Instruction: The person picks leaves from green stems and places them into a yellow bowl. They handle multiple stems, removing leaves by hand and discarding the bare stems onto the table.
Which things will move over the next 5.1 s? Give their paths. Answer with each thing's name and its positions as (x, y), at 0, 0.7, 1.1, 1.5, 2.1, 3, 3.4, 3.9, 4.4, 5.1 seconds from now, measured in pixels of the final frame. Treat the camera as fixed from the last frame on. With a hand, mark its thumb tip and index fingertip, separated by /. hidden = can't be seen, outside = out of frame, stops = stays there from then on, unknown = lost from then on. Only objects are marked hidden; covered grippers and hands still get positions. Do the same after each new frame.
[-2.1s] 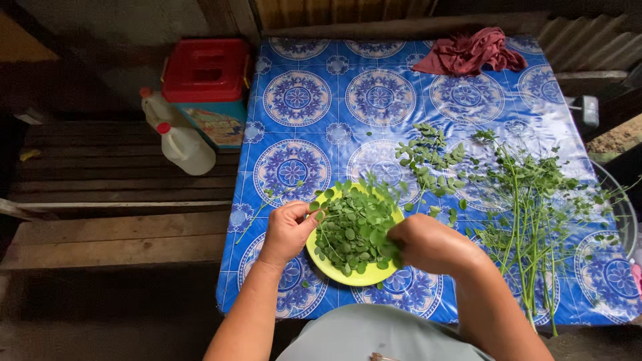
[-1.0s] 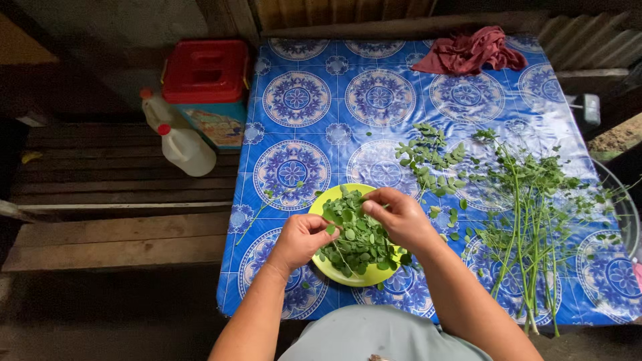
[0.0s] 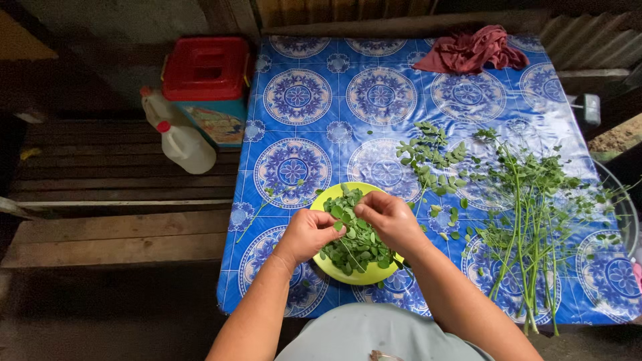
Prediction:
moringa sprig with broad round leaves: (353, 233) (359, 239) (354, 241) (358, 239) (354, 225) (372, 201) (358, 192) (343, 188) (327, 187) (320, 188)
left hand: (344, 229)/(344, 230) (350, 236)/(348, 240) (346, 230)/(344, 230) (346, 230)/(346, 230) (328, 217)/(331, 216) (353, 229)/(358, 217) (348, 217)/(353, 215) (348, 213)/(348, 212) (335, 218)/(334, 214) (330, 216)/(330, 213)
right hand: (356, 209)/(358, 212) (352, 214)/(352, 219) (348, 232)/(354, 207) (354, 214)/(357, 209) (395, 188)/(392, 178) (354, 228)/(352, 220) (368, 218)/(363, 215) (372, 222)/(367, 210) (401, 198)/(383, 198) (396, 203)/(388, 205)

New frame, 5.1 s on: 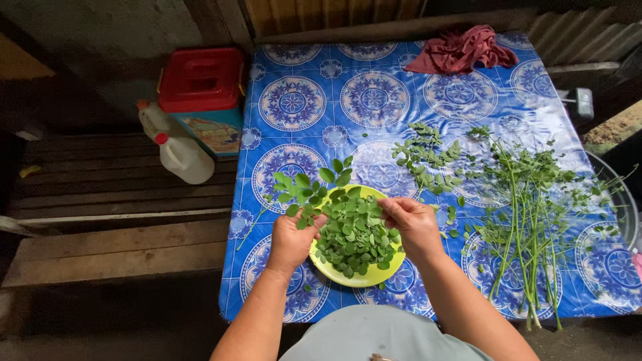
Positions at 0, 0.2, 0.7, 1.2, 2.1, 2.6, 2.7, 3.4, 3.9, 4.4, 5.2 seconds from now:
moringa sprig with broad round leaves: (314, 191) (305, 191) (306, 190) (319, 188) (336, 194) (325, 191) (321, 189) (329, 193) (323, 188) (324, 184) (343, 188)
left hand: (324, 218)/(325, 215) (317, 217)/(316, 215) (317, 214)/(315, 216) (324, 215)/(324, 214) (335, 221)/(334, 220) (328, 215)/(329, 216) (327, 215)/(326, 215) (332, 220)/(333, 216) (331, 216)/(330, 215) (330, 211)/(329, 210) (347, 214)/(347, 212)
right hand: (389, 202)/(382, 205) (391, 199)/(381, 200) (382, 205)/(374, 208) (363, 216)/(362, 219) (365, 208)/(361, 213) (355, 219)/(354, 224) (360, 215)/(358, 218) (371, 203)/(363, 207) (365, 212)/(360, 210) (359, 220)/(355, 218) (359, 216)/(356, 213)

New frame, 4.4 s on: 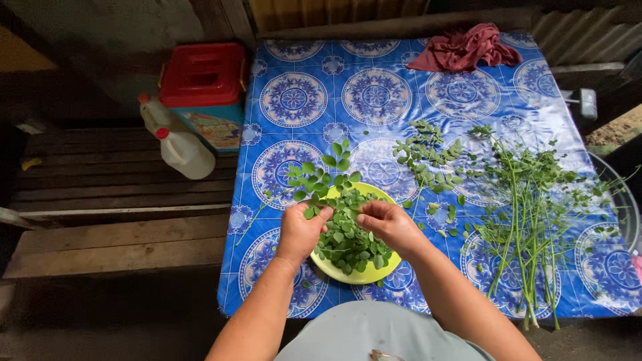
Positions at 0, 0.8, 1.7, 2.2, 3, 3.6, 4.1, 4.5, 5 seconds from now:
moringa sprig with broad round leaves: (325, 183) (344, 187) (341, 187) (339, 186) (348, 202) (366, 222) (368, 224) (372, 223) (361, 227)
left hand: (331, 210)/(331, 209) (348, 213)/(348, 211) (342, 212)/(341, 212) (338, 216)/(338, 213) (330, 209)/(334, 212) (338, 218)/(341, 221) (338, 220)/(341, 225) (341, 221)/(346, 224) (332, 222)/(335, 224)
right hand: (360, 219)/(356, 218) (360, 215)/(357, 213) (367, 214)/(367, 216) (373, 218)/(374, 219) (375, 221)/(370, 220) (360, 217)/(359, 220) (376, 218)/(375, 224) (371, 205)/(365, 199) (373, 214)/(368, 211)

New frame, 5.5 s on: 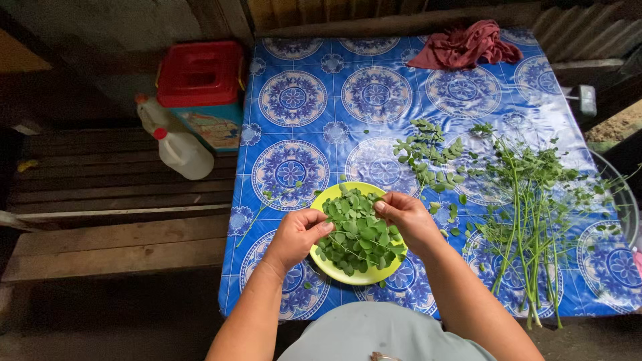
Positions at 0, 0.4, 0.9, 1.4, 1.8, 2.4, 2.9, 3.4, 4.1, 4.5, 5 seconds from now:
moringa sprig with broad round leaves: (361, 233) (361, 237) (364, 243) (366, 245) (370, 250) (371, 249) (369, 250) (369, 249) (356, 214) stops
left hand: (331, 225)/(333, 229) (333, 230)/(333, 234) (335, 236)/(338, 238) (342, 235)/(339, 241) (347, 237)/(344, 243) (345, 237)/(345, 241) (345, 236)/(346, 241) (343, 233)/(343, 239) (331, 213)/(334, 216) (351, 227)/(355, 223) (351, 219)/(352, 222)
right hand: (375, 203)/(373, 207) (376, 196)/(375, 204) (365, 209)/(364, 215) (358, 210)/(357, 216) (357, 208)/(355, 213) (358, 223)/(354, 223) (349, 226)/(348, 227) (355, 231)/(356, 232) (380, 199)/(371, 203) (366, 219)/(366, 215) (366, 222)/(363, 215)

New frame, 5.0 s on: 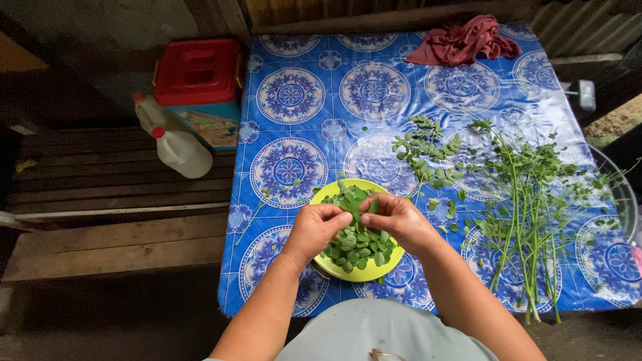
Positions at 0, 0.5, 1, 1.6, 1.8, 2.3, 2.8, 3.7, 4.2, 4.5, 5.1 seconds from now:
left hand: (350, 217)/(352, 220) (334, 208)/(336, 213) (332, 210)/(332, 216) (339, 219)/(339, 223) (340, 219)/(339, 224) (335, 215)/(335, 219) (335, 210)/(335, 215) (339, 209)/(339, 215) (342, 210)/(341, 217) (341, 208)/(341, 214) (339, 205)/(340, 209)
right hand: (365, 220)/(362, 213) (384, 198)/(373, 198) (387, 191)/(383, 198) (376, 199)/(368, 204) (373, 198)/(370, 202) (367, 210)/(367, 215) (364, 211)/(365, 213) (357, 216)/(357, 214) (356, 212)/(357, 213) (356, 215)/(355, 212) (351, 221)/(355, 217)

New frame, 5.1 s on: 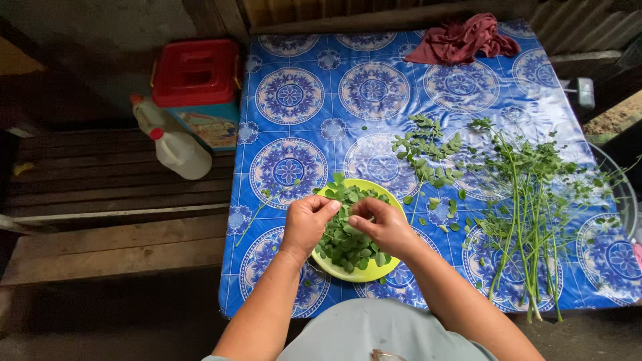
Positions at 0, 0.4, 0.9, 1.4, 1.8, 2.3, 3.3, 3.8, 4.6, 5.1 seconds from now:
moringa sprig with broad round leaves: (342, 201) (347, 204) (353, 216) (350, 223) (354, 226) (352, 225) hidden hidden hidden hidden
left hand: (337, 204)/(338, 209) (339, 213)/(338, 219) (344, 227)/(343, 231) (345, 226)/(343, 231) (348, 230)/(346, 234) (344, 230)/(344, 233) (340, 210)/(324, 186) (356, 209)/(340, 183) (357, 212)/(341, 181) (348, 205)/(333, 179)
right hand: (350, 220)/(353, 216) (358, 213)/(357, 207) (372, 196)/(370, 203) (355, 223)/(356, 226) (356, 211)/(355, 215) (359, 201)/(358, 207) (365, 221)/(366, 212) (377, 212)/(379, 193) (403, 205)/(404, 196) (423, 200)/(428, 190)

